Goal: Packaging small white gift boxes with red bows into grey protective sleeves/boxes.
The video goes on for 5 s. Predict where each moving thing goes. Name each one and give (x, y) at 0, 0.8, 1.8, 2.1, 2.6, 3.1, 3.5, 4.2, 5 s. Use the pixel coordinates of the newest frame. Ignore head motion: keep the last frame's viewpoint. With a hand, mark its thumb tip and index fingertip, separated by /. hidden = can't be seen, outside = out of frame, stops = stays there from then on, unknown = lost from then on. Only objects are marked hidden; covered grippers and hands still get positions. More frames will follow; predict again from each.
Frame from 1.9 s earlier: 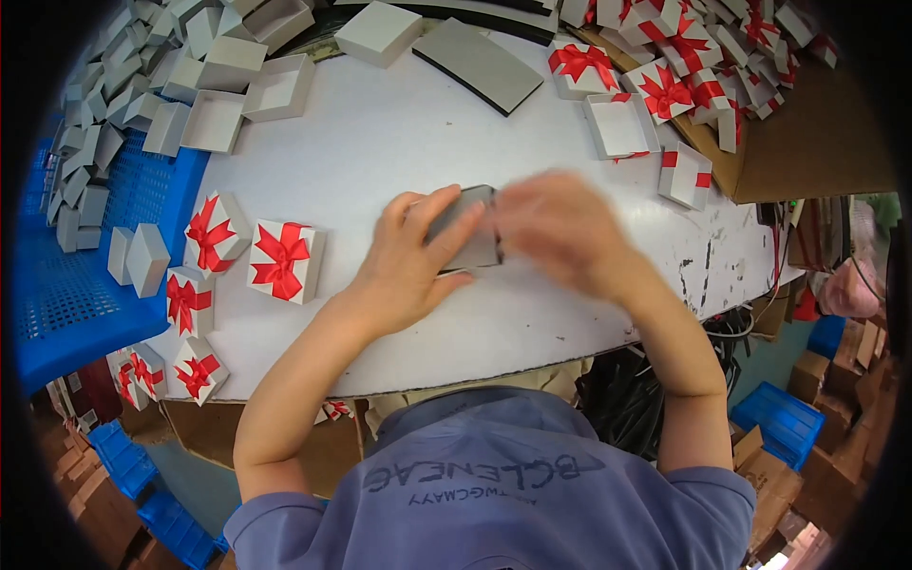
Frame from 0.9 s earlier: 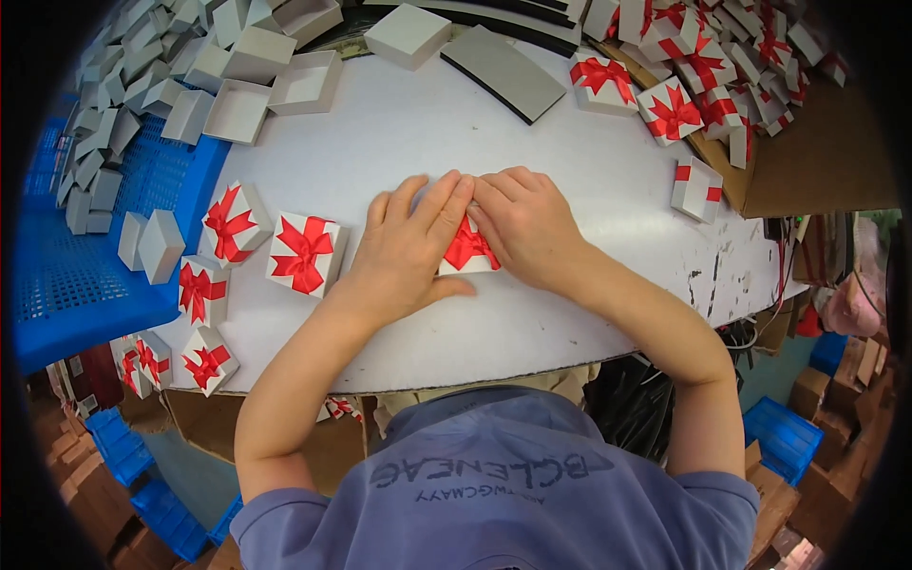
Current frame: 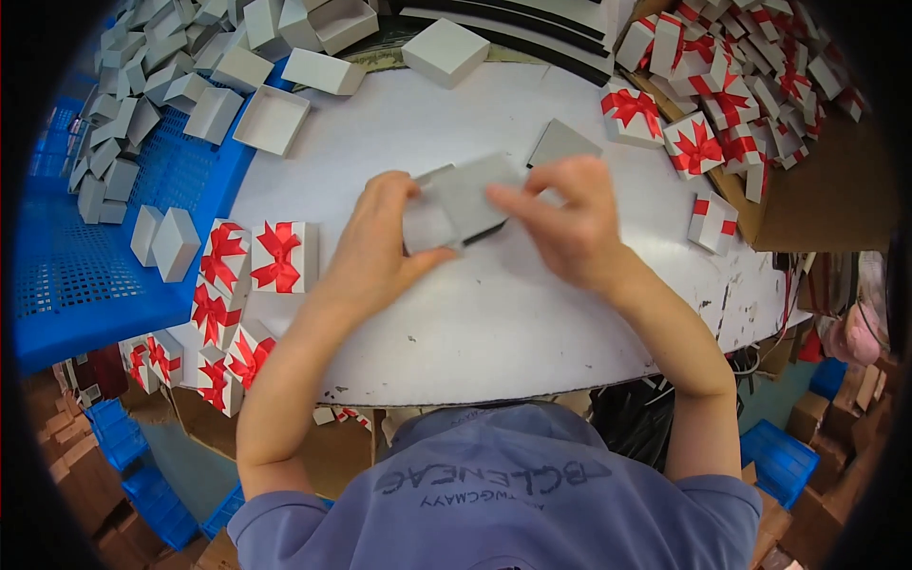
white lid with red bow: (631, 115) (465, 257) (225, 286) stops
white lid with red bow: (694, 145) (694, 145) (694, 145) (694, 145) (516, 245) (359, 222) (328, 223) (260, 227) (260, 227)
white box base: (428, 214) (455, 295) hidden hidden hidden hidden hidden hidden hidden
white box base: (272, 120) (272, 120) (469, 215) (492, 269) (496, 277) hidden hidden hidden hidden
white box base: (446, 51) (446, 51) (446, 51) (446, 51) (446, 51) (446, 51) (444, 91) (442, 170) (476, 256)
grey foam pad: (561, 147) (561, 147) (536, 199) (482, 268) hidden hidden hidden hidden hidden
grey foam pad: hidden hidden hidden hidden hidden hidden hidden (567, 112) (476, 254)
left hand: (435, 245)/(431, 204) (471, 296)/(450, 210) (455, 246)/(442, 153) (469, 314)/(501, 267) (500, 288)/(489, 199) (362, 274)/(334, 193) (488, 79)/(517, 6) (473, 217)/(467, 128) (466, 302)/(499, 270)
right hand: (526, 211)/(497, 190) (501, 288)/(475, 227) (571, 223)/(555, 205) (586, 253)/(566, 207) (518, 285)/(497, 209) (555, 64)/(549, 10) (565, 55)/(557, 28) (585, 140)/(569, 108) (669, 232)/(685, 214)

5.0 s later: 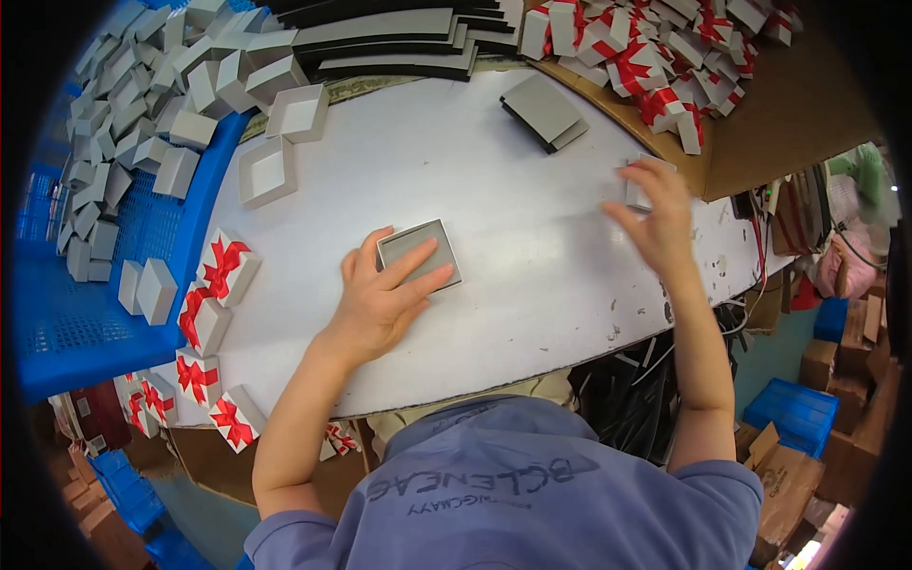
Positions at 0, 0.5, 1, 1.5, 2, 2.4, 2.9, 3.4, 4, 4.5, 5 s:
white lid with red bow: (641, 188) (472, 260) (378, 272) (263, 290) stops
white lid with red bow: hidden hidden hidden hidden (639, 72) (475, 261) (476, 279) (301, 261) (301, 261) (301, 261) (202, 260)
white lid with red bow: hidden hidden hidden hidden hidden (659, 101) (659, 101) (659, 101) (666, 97) (464, 244) (306, 215)
white box base: (420, 259) (465, 289) hidden hidden hidden hidden hidden hidden hidden hidden hidden
white box base: (268, 171) (268, 171) (268, 171) (464, 243) (417, 254) (470, 285) (470, 300) hidden hidden hidden hidden
white box base: (298, 113) (298, 113) (298, 113) (298, 113) (298, 113) (298, 113) (298, 113) (295, 108) (428, 241) (459, 271) hidden
grey foam pad: (542, 110) (542, 110) (542, 106) (466, 238) (421, 257) hidden hidden hidden hidden hidden hidden
grey foam pad: hidden hidden hidden (536, 140) (536, 140) (536, 140) (536, 140) (530, 130) (427, 241) hidden hidden
left hand: (420, 305)/(442, 269) (470, 301)/(460, 210) (350, 269)/(306, 197) (474, 283)/(453, 188) (417, 302)/(425, 238) (458, 305)/(470, 215) (461, 323)/(481, 237) (338, 143)/(291, 106) (428, 296)/(449, 244) (466, 295)/(454, 199) (315, 248)/(269, 213)
right hand: (609, 203)/(620, 181) (481, 226)/(477, 216) (539, 125)/(553, 104) (486, 276)/(472, 268) (624, 93)/(663, 58) (498, 303)/(477, 251) (509, 313)/(483, 275) (544, 157)/(533, 131) (668, 103)/(694, 81) (479, 236)/(471, 214) (530, 167)/(537, 116)

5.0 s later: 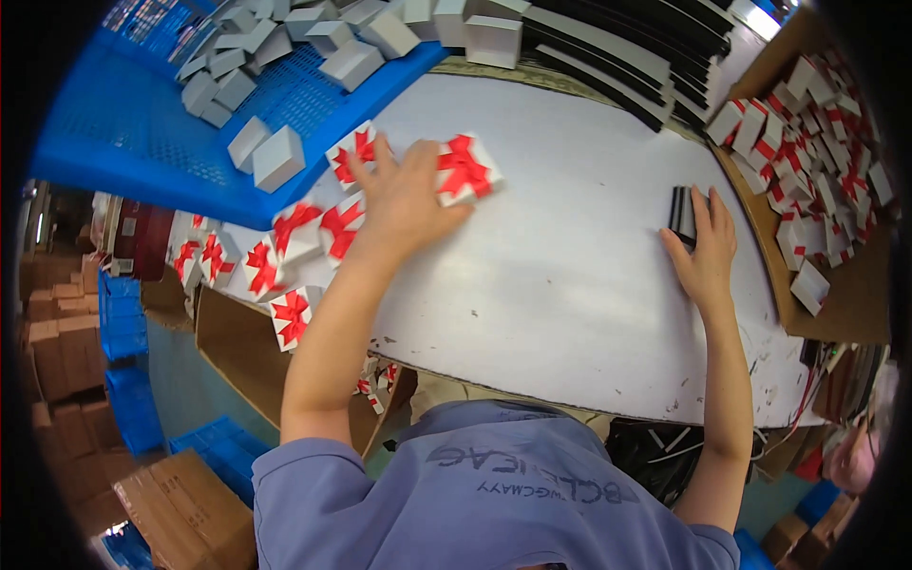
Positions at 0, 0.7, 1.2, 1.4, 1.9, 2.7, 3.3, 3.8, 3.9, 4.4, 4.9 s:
white lid with red bow: hidden hidden hidden hidden hidden (763, 137) (556, 297) (353, 265) stops
white lid with red bow: hidden hidden hidden hidden hidden hidden (716, 218) (716, 218) (716, 218) (698, 236) (582, 272)
white box base: (279, 158) (276, 149) (341, 162) (378, 172) (512, 217) (531, 260) (547, 321) hidden hidden hidden hidden
white box base: (249, 144) (238, 150) (400, 98) (408, 133) (408, 133) (408, 133) (408, 133) (466, 176) (528, 227) (529, 260) (569, 289)
grey foam pad: (684, 214) (684, 214) (684, 214) (684, 214) (645, 173) (515, 266) hidden hidden hidden hidden hidden
grey foam pad: hidden hidden hidden hidden (637, 200) (637, 200) (637, 200) (615, 187) (600, 223) (530, 261) hidden
left hand: (462, 204)/(433, 150) (308, 160)/(266, 117) (431, 202)/(429, 126) (394, 255)/(411, 175) (499, 261)/(493, 167) (513, 300)/(550, 286) (528, 327)/(560, 257) (442, 213)/(437, 151) (503, 261)/(517, 199) (491, 304)/(529, 269) (542, 306)/(577, 235)
right hand: (671, 230)/(696, 190) (674, 252)/(694, 194) (637, 221)/(641, 171) (638, 221)/(640, 179) (657, 215)/(659, 180) (733, 150)/(779, 143) (554, 333)/(568, 269) (614, 220)/(621, 205) (596, 254)/(604, 251) (679, 254)/(691, 236) (582, 249)/(586, 237)

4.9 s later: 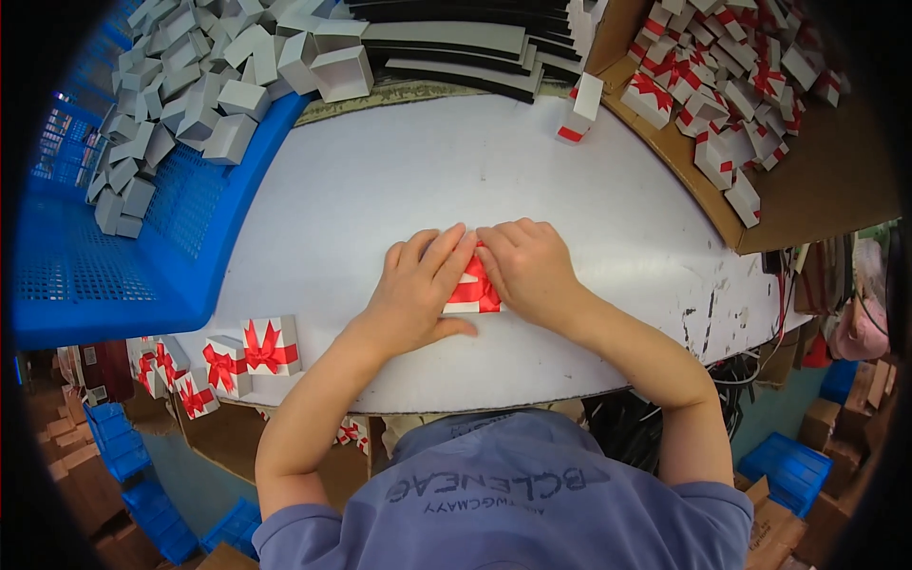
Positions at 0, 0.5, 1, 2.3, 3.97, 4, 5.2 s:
white lid with red bow: (473, 282) (265, 253) (265, 253) (265, 253) (265, 253) (265, 253) hidden
white lid with red bow: (580, 108) (580, 108) (580, 108) (616, 150) (314, 269) (314, 269) hidden
white lid with red bow: hidden hidden (645, 96) (645, 96) (645, 96) (646, 94) (239, 245)
white box base: hidden hidden hidden (435, 118) (447, 265) (450, 265) hidden
grey foam pad: hidden hidden (512, 137) (444, 260) hidden hidden hidden
grey foam pad: hidden hidden hidden (549, 129) (445, 265) (447, 265) hidden
grey foam pad: hidden hidden hidden hidden (524, 130) (524, 130) (531, 97)
left hand: (464, 317)/(471, 240) (424, 154)/(442, 78) (364, 57)/(338, 16) (439, 305)/(460, 281) (457, 315)/(472, 258) (450, 314)/(471, 266) (334, 250)/(301, 163)
right hand: (482, 252)/(483, 238) (492, 82)/(482, 36) (531, 162)/(506, 130) (609, 193)/(612, 177) (589, 161)/(594, 143) (616, 117)/(625, 100) (538, 123)/(536, 98)

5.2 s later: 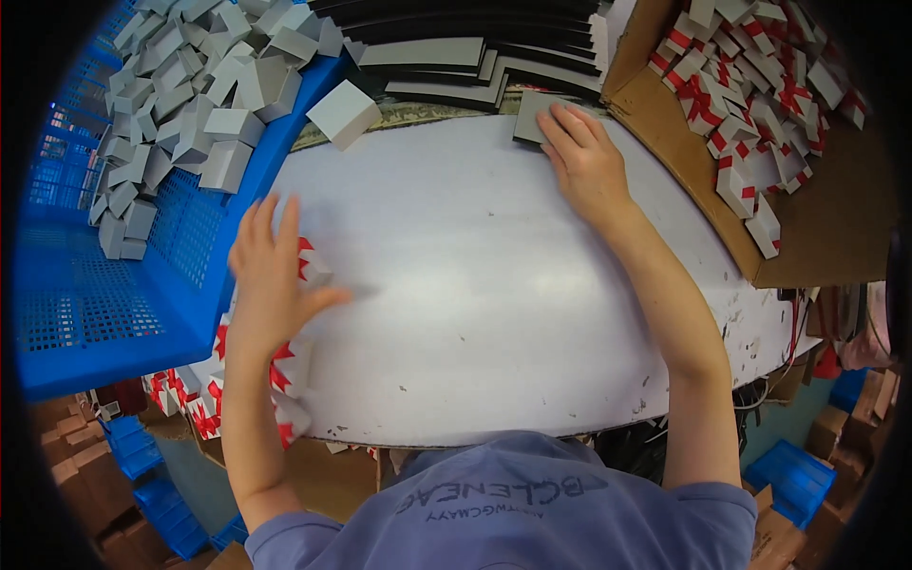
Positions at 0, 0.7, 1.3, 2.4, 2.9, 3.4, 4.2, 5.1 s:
white lid with red bow: hidden hidden (589, 188) (298, 309) stops
white box base: (343, 114) (479, 265) (480, 273) hidden hidden hidden hidden hidden
white box base: hidden hidden hidden hidden (338, 128) (420, 244) (514, 333) (531, 335)
white box base: hidden hidden hidden hidden (311, 82) (372, 127) stops
grey foam pad: (539, 120) (479, 259) (477, 272) hidden hidden hidden hidden hidden
grey foam pad: hidden (555, 142) (555, 142) (555, 142) (555, 142) (547, 160) (541, 344) (542, 350)
left hand: (334, 287)/(293, 201) (480, 308)/(463, 212) (474, 307)/(466, 236) (213, 110)/(201, 114) (298, 105)/(284, 88) (401, 237)/(401, 179) (531, 367)/(515, 305) (521, 355)/(500, 275)
right hand: (547, 146)/(544, 119) (502, 289)/(485, 281) (621, 163)/(610, 146) (560, 182)/(564, 131) (561, 182)/(563, 132) (558, 182)/(556, 136) (547, 371)/(548, 331) (587, 237)/(572, 240)

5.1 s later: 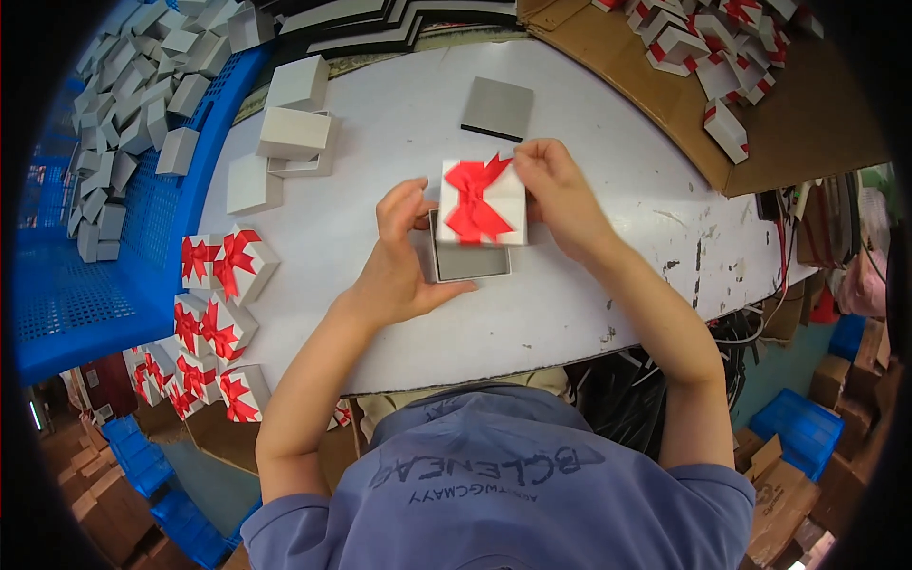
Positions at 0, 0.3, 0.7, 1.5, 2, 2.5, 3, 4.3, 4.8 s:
white lid with red bow: (482, 201) (483, 237) (464, 227) (339, 271) (271, 300) stops
white lid with red bow: hidden hidden hidden hidden hidden hidden (474, 207) (289, 314) (289, 314)
white box base: (470, 256) (471, 269) (443, 251) hidden hidden hidden hidden hidden hidden
white box base: (294, 133) (294, 133) (294, 133) (294, 133) (442, 210) (440, 237) (460, 237) hidden hidden
white box base: (306, 160) (306, 160) (306, 160) (306, 160) (306, 160) (306, 160) (306, 160) (306, 160) (329, 132)
grey foam pad: (497, 108) (497, 108) (497, 108) (504, 110) (479, 159) (443, 236) hidden hidden hidden
stack of grey foam pads: hidden hidden hidden hidden hidden hidden hidden (383, 37) (439, 40)
left hand: (470, 286)/(418, 188) (481, 280)/(475, 173) (467, 268)/(422, 162) (356, 255)/(304, 144) (419, 229)/(408, 229) (442, 298)/(461, 250) (475, 264)/(435, 163) (357, 85)/(340, 29) (362, 187)/(331, 131)
right hand: (521, 150)/(510, 158) (503, 211)/(506, 203) (491, 260)/(489, 181) (503, 150)/(508, 99) (521, 192)/(510, 174) (621, 47)/(660, 13) (498, 246)/(485, 177) (404, 55)/(383, 26) (454, 55)/(435, 31)

